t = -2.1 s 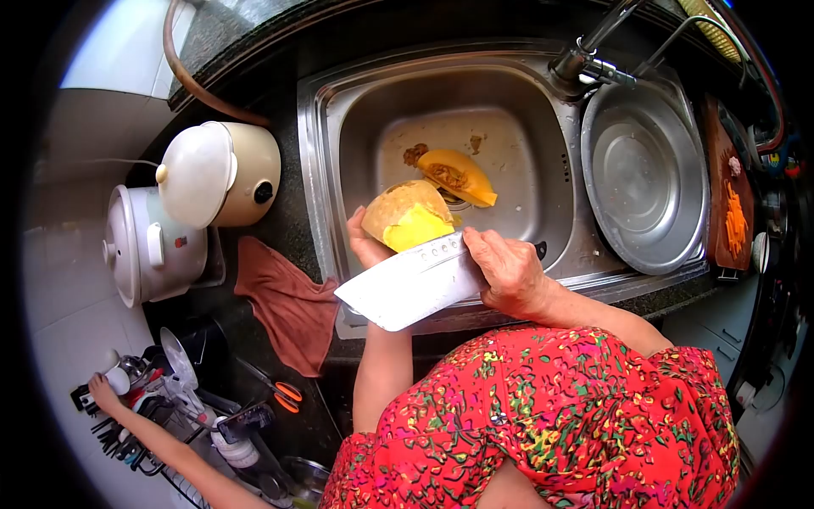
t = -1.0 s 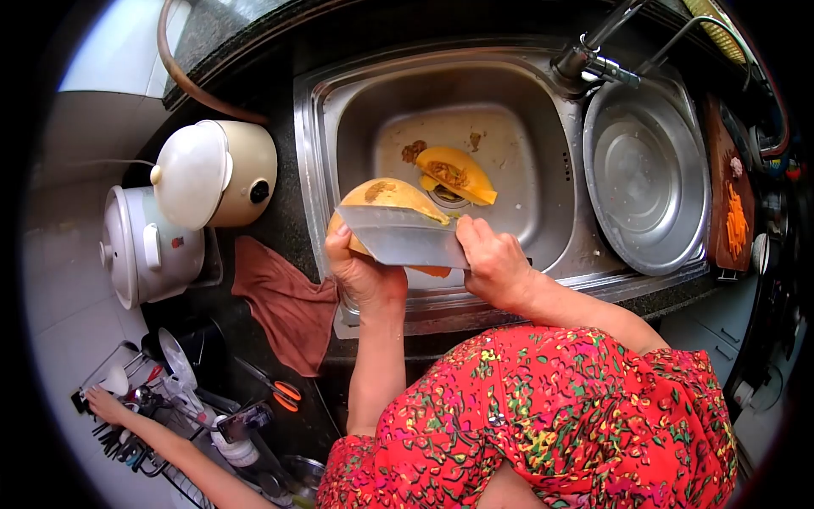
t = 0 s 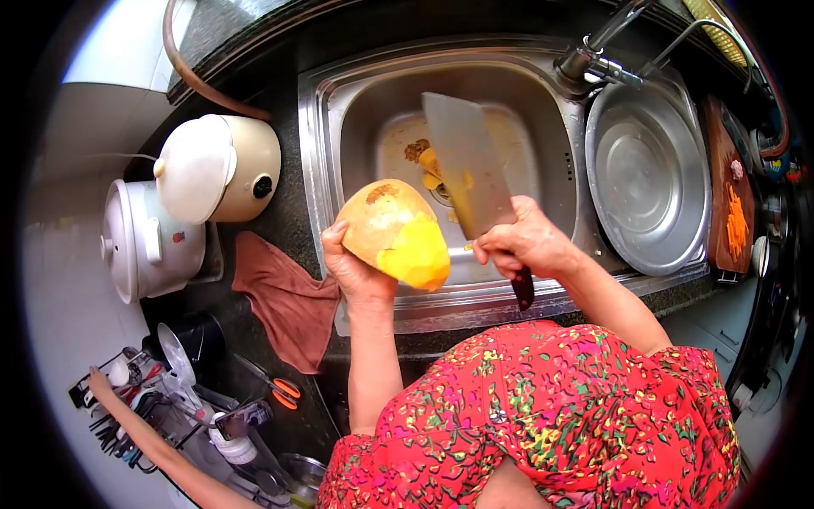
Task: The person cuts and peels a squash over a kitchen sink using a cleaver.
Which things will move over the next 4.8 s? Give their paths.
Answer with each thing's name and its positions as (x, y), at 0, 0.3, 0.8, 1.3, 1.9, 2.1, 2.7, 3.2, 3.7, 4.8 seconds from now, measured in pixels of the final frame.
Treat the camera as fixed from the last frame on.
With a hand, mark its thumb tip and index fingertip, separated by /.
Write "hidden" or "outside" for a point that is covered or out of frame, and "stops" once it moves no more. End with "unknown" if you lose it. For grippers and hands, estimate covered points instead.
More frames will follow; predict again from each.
steel cleaver with dark handle: (469, 172) (435, 184) (406, 278) (429, 252) (433, 222) (405, 285) (410, 262) (406, 281) (407, 275) (408, 281)
left hand: (339, 223)/(369, 193) (340, 217)/(376, 192) (358, 217)/(402, 193) (352, 231)/(384, 199) (364, 228)/(390, 196) (371, 227)/(406, 202) (369, 238)/(394, 210) (373, 236)/(408, 208) (356, 268)/(381, 230) (364, 246)/(396, 217)
right hand: (487, 241)/(480, 239) (484, 233)/(472, 214) (476, 259)/(459, 227) (483, 240)/(470, 213) (488, 232)/(475, 216) (478, 262)/(463, 240) (473, 244)/(470, 232) (477, 261)/(466, 242) (467, 260)/(459, 234) (479, 263)/(469, 248)

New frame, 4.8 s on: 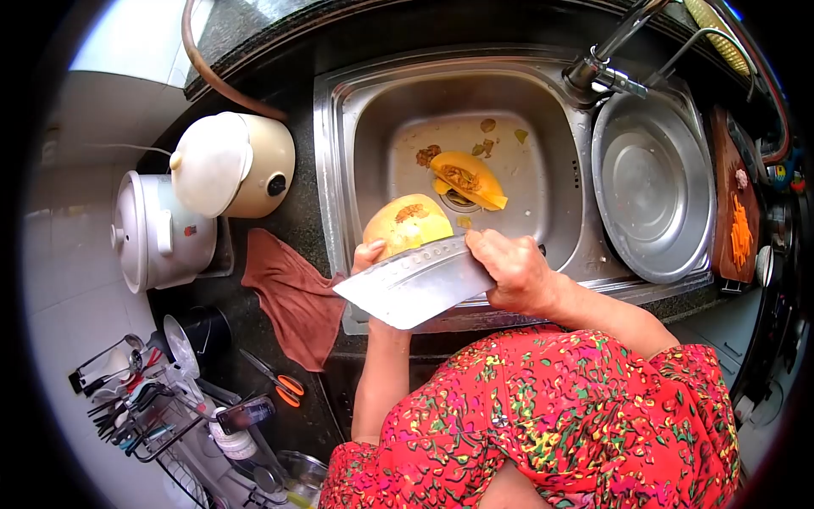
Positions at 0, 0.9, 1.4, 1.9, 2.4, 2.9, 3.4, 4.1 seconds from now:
large piece of yellow squash: (408, 229) (416, 254) (417, 236) (414, 233) (424, 261) (416, 235) (421, 267) (446, 248)
steel cleaver with dark handle: (417, 280) (435, 242) (427, 262) (415, 288) (462, 183) (416, 273) (457, 187) (467, 145)
left hand: (375, 244)/(407, 218) (376, 249)/(397, 218) (375, 244)/(400, 221) (388, 250)/(424, 227) (397, 256)/(421, 216) (367, 256)/(403, 225) (391, 277)/(417, 229) (414, 225)/(432, 207)
right hand: (487, 264)/(477, 249) (491, 240)/(485, 232) (493, 250)/(482, 236) (487, 271)/(463, 235) (499, 208)/(496, 203) (488, 260)/(476, 243) (503, 209)/(502, 208) (462, 201)/(466, 204)

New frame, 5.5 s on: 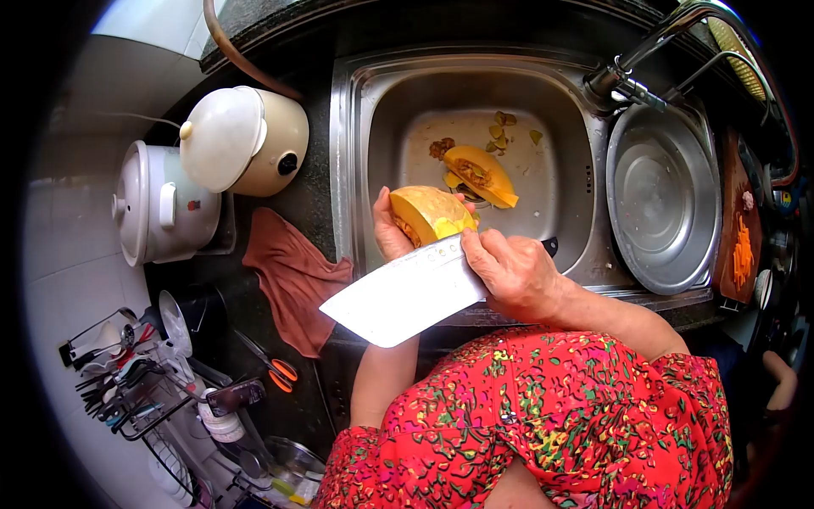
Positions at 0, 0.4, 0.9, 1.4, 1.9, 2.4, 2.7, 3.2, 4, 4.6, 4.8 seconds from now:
large piece of yellow squash: (430, 219) (434, 222) (430, 226) (414, 225) (410, 235) (417, 239) (426, 246) (428, 223) (412, 231) (422, 241) (418, 239)
steel cleaver with dark handle: (410, 290) (409, 294) (418, 280) (422, 266) (419, 243) (471, 163) (455, 146) (419, 283) (418, 268) (418, 245) (418, 236)
left hand: (382, 189)/(446, 188) (389, 195)/(447, 196) (388, 203)/(438, 200) (368, 212)/(415, 199) (363, 225)/(390, 204) (355, 201)/(414, 189) (365, 195)/(431, 191) (375, 194)/(448, 194) (355, 212)/(416, 198) (354, 219)/(405, 198) (346, 218)/(392, 194)
right hand: (485, 266)/(471, 237) (483, 269)/(471, 242) (486, 275)/(473, 228) (486, 276)/(475, 230) (486, 269)/(470, 224) (498, 228)/(488, 224) (496, 207)/(491, 186) (495, 265)/(481, 238) (488, 270)/(471, 234) (481, 267)/(476, 244) (479, 266)/(469, 227)

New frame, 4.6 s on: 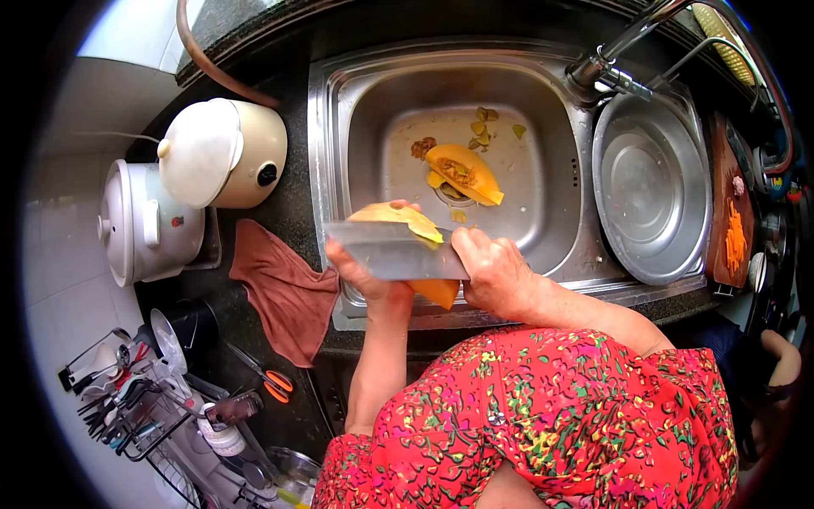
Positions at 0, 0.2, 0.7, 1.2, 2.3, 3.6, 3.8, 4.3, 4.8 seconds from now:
large piece of yellow squash: (404, 247) (400, 246) (400, 255) (414, 255) (408, 250) (401, 251) (409, 262) (406, 271) (414, 309)
steel cleaver with dark handle: (401, 251) (400, 242) (479, 141) (410, 245) (415, 276) (415, 194) (473, 150) (460, 167) (399, 220)
left hand: (334, 229)/(385, 204) (325, 229)/(371, 201) (332, 211)/(402, 199) (348, 208)/(411, 196) (346, 213)/(408, 205) (341, 217)/(390, 194) (344, 215)/(419, 205) (337, 223)/(409, 218) (355, 265)/(400, 261)
right hand: (466, 270)/(461, 247) (465, 268)/(452, 230) (490, 221)/(477, 210) (487, 242)/(462, 196) (483, 258)/(464, 229) (469, 252)/(444, 215) (490, 220)/(479, 209) (496, 224)/(487, 206) (471, 262)/(456, 233)

